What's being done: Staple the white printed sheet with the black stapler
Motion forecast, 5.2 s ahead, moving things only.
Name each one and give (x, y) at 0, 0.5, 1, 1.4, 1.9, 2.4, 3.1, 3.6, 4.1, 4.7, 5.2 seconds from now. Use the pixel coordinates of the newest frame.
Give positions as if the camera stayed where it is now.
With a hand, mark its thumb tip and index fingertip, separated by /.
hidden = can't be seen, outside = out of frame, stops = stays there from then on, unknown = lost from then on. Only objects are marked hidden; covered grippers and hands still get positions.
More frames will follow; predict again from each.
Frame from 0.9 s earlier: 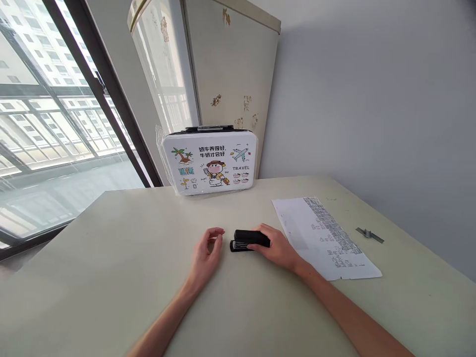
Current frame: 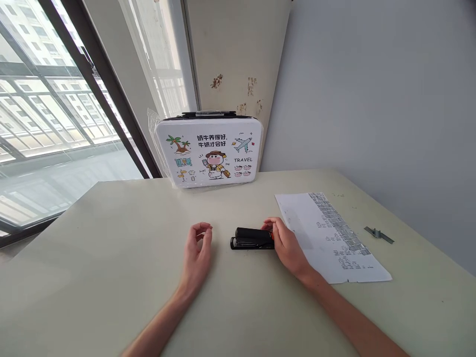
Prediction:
black stapler: (252, 238) (253, 239) (245, 248) (247, 246) (253, 237) (255, 233) (251, 237) (253, 235) (250, 237) (250, 236) (228, 212)
left hand: (209, 229)/(209, 229) (206, 229)/(209, 227) (207, 230)/(220, 229) (210, 232)/(222, 229) (213, 234)/(217, 230) (221, 240)/(220, 223) (216, 229)/(218, 236) (218, 232)/(220, 227) (229, 249)/(232, 229) (228, 240)/(231, 233) (214, 230)/(220, 232)
right hand: (273, 224)/(265, 227) (257, 240)/(255, 235) (260, 252)/(243, 249) (259, 252)/(239, 252) (268, 243)/(249, 239) (269, 239)/(253, 233) (256, 245)/(252, 233) (256, 242)/(255, 228) (252, 243)/(251, 231) (251, 242)/(250, 231) (231, 216)/(230, 206)

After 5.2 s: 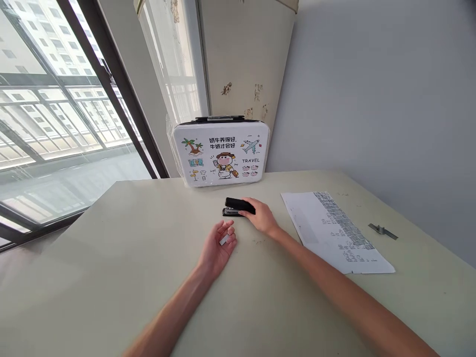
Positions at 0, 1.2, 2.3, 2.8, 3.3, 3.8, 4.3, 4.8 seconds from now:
black stapler: (238, 207) (232, 199) stops
silver staple strip: (225, 239) (393, 233) (378, 236) stops
left hand: (226, 221)/(232, 223) (229, 223)/(241, 227) (244, 247)/(223, 248) (245, 250)/(229, 252) stops
right hand: (241, 210)/(239, 201) (379, 230)/(375, 228) (262, 234)/(262, 240) (261, 238)/(261, 245) stops

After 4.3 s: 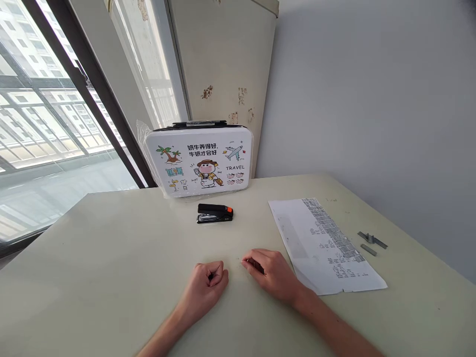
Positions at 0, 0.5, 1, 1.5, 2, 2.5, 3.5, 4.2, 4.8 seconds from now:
white printed sheet: (322, 243) (322, 243) (322, 243) (319, 248) (308, 280) (215, 309) (216, 304) stops
bunch of staple strips: (372, 239) (372, 239) (372, 239) (372, 239) (372, 239) (372, 239) hidden (237, 223) (239, 221)
left hand: (227, 277)/(208, 283) (227, 274)/(207, 281) (227, 274)/(208, 282) (226, 277)/(208, 286) (225, 273)/(209, 286) (213, 262)/(212, 241) (212, 269)/(215, 246) (213, 272)/(216, 249) (207, 263)/(210, 243)
right hand: (245, 261)/(245, 270) (245, 262)/(245, 270) (245, 263)/(245, 272) (296, 222)/(293, 209) (285, 253)/(281, 229) (218, 284)/(216, 251) (272, 215)/(269, 209) (242, 212)/(236, 209) (281, 230)/(276, 231)

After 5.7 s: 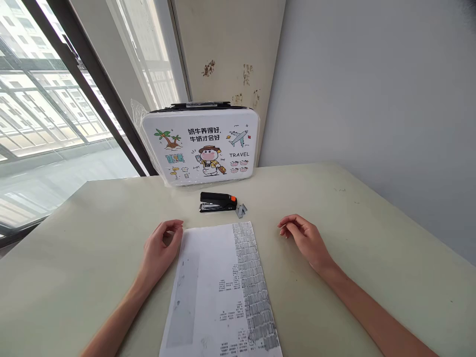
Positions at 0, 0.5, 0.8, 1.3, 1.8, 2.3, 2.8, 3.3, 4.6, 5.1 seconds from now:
black stapler: (218, 201) (218, 201) (218, 201) (218, 201) (217, 201) (217, 199) (305, 254) (303, 256) (306, 259) (306, 260)
left hand: (182, 229)/(182, 227) (183, 229)/(183, 228) (183, 229)/(182, 228) (182, 228)/(181, 227) (213, 203)/(212, 192) (214, 203)/(212, 194) (308, 262)/(306, 252) (300, 271)/(296, 250) (245, 207)/(239, 204) (264, 234)/(265, 234)
right hand: (288, 224)/(282, 228) (287, 224)/(281, 228) (287, 225)/(281, 228) (287, 225)/(281, 228) (288, 224)/(281, 227) (291, 222)/(285, 224) (322, 216)/(316, 218) (314, 220)/(305, 224) (310, 231)/(303, 246) (309, 231)/(302, 245)

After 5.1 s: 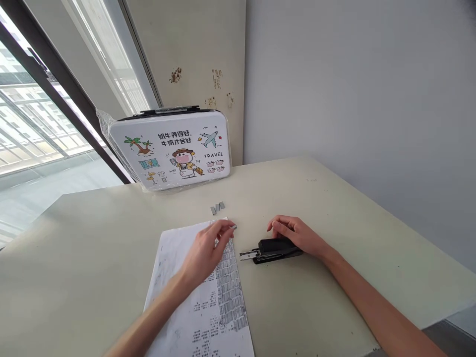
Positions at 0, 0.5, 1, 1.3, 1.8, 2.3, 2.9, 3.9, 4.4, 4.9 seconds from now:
black stapler: (277, 250) (278, 249) (279, 249) (279, 249) (279, 249) (279, 249) (280, 248) (275, 266) (272, 274) (265, 278)
white printed sheet: (201, 290) (201, 290) (201, 290) (201, 290) (201, 290) (201, 290) (201, 290) (194, 306) (199, 303) (219, 265)
silver staple strip: (232, 227) (241, 249) (248, 254) (249, 255) (249, 255) (247, 255) hidden hidden hidden hidden
left hand: (231, 230)/(234, 229) (239, 249)/(244, 248) (244, 256)/(251, 254) (245, 257)/(253, 255) (246, 257)/(254, 255) (240, 258)/(244, 253) (264, 253)/(256, 249) outside/(219, 350) outside/(239, 352) (224, 330)/(255, 308)
right hand: (272, 222)/(270, 236) (272, 223)/(270, 235) (272, 223)/(270, 235) (271, 224)/(270, 235) (272, 224)/(270, 234) (274, 219)/(271, 232) (290, 204)/(278, 221) (267, 241)/(271, 254) (260, 241)/(263, 254) (241, 243)/(237, 240)

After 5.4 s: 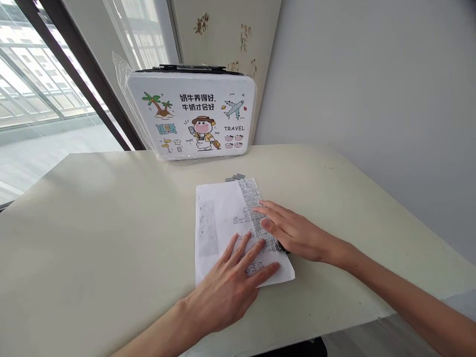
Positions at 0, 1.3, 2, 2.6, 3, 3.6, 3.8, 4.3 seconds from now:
black stapler: (283, 247) (317, 235) (285, 245) (295, 220) (311, 199) (311, 196) (285, 190) (244, 200)
white printed sheet: (237, 230) (240, 231) (239, 232) (220, 244) (243, 251) (338, 222) stops
left hand: (250, 285)/(278, 266) (253, 285)/(282, 265) (252, 291)/(280, 272) (221, 300)/(237, 265) (213, 284)/(228, 249) (326, 244)/(326, 223) (279, 252)/(287, 248) (205, 199)/(199, 218)
right hand: (262, 223)/(252, 210) (256, 227)/(253, 214) (275, 223)/(262, 212) (296, 221)/(294, 216) (313, 197)/(311, 198) (311, 195)/(307, 193) (285, 190)/(282, 188) (243, 200)/(241, 199)

